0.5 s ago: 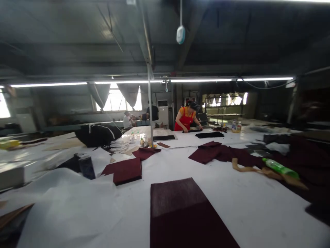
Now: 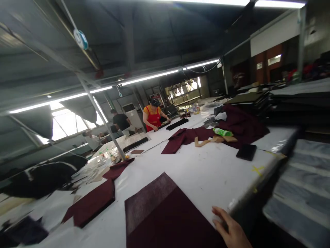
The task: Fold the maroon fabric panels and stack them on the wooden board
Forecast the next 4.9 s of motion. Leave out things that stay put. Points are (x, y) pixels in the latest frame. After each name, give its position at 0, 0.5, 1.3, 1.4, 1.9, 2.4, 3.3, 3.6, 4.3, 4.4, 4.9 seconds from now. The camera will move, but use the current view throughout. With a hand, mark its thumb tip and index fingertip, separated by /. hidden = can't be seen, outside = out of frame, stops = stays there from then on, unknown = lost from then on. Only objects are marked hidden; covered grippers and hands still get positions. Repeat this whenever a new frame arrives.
maroon fabric panel: (168, 226) (168, 226) (158, 224) (157, 223) (158, 226) (159, 225) (155, 228) (155, 227) (157, 227) (158, 226) (161, 228)
right hand: (214, 219)/(212, 208) (184, 203)/(185, 198) (143, 213)/(142, 212) (143, 214)/(142, 214) (145, 215)/(143, 213) (156, 193)/(153, 187) (142, 212)/(136, 216) (142, 212)/(135, 217) (143, 215)/(136, 219) (143, 215)/(136, 219) (151, 205)/(146, 208)

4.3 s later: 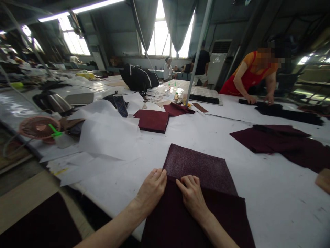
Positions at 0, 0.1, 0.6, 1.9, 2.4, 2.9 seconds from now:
maroon fabric panel: (192, 220) (193, 221) (194, 226) (201, 230) (201, 226) (201, 226)
left hand: (163, 183)/(168, 177) (166, 186)/(172, 179) (169, 189)/(177, 179) (199, 199)/(209, 191) (211, 202)/(220, 195) (220, 207)/(230, 198)
right hand: (182, 186)/(174, 181) (182, 186)/(175, 181) (196, 189)/(188, 184) (230, 202)/(220, 195) (239, 206)/(230, 198) (247, 211)/(240, 205)

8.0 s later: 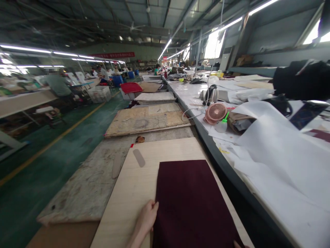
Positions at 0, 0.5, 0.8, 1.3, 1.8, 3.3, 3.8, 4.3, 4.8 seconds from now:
maroon fabric panel: (191, 205) (216, 184) stops

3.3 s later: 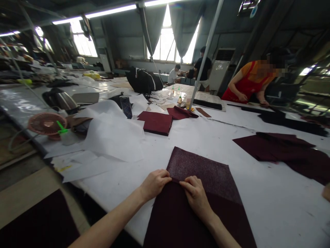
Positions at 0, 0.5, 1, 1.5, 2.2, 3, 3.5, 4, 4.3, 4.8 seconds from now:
maroon fabric panel: (195, 223) (194, 224) (194, 226) (196, 231) (198, 234) (200, 230) (200, 228) (201, 227) stops
left hand: (169, 180)/(173, 181) (168, 185)/(173, 182) (160, 181)/(167, 176) (170, 191)/(178, 181) (179, 196)/(190, 186) (198, 203)/(211, 195) (211, 207)/(220, 199) (220, 212)/(230, 204) (225, 214)/(235, 206) (226, 214)/(233, 205)
right hand: (185, 185)/(179, 183) (185, 188)/(177, 183) (185, 188)/(178, 185) (191, 191)/(185, 186) (213, 200)/(205, 193) (230, 206)/(222, 200) (240, 211)/(232, 205) (245, 215)/(238, 207) (247, 216)/(242, 210) (251, 218)/(244, 208)

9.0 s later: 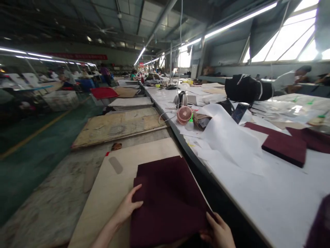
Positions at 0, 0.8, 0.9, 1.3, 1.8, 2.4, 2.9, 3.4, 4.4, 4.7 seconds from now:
maroon fabric panel: (168, 200) (168, 198) (168, 197) (167, 195) (165, 195) (164, 191) (184, 170) stops
maroon fabric panel: (321, 233) (321, 233) (321, 233) (321, 233) (321, 233) (321, 233) (321, 233) (321, 233) outside outside
left hand: (144, 199)/(143, 185) (138, 194)/(137, 187) (137, 195)/(137, 188) (137, 195)/(138, 190) (138, 193)/(137, 190) (139, 193)/(137, 191) unknown
right hand: (205, 211)/(206, 211) (199, 206)/(203, 218) (200, 206)/(203, 218) unknown

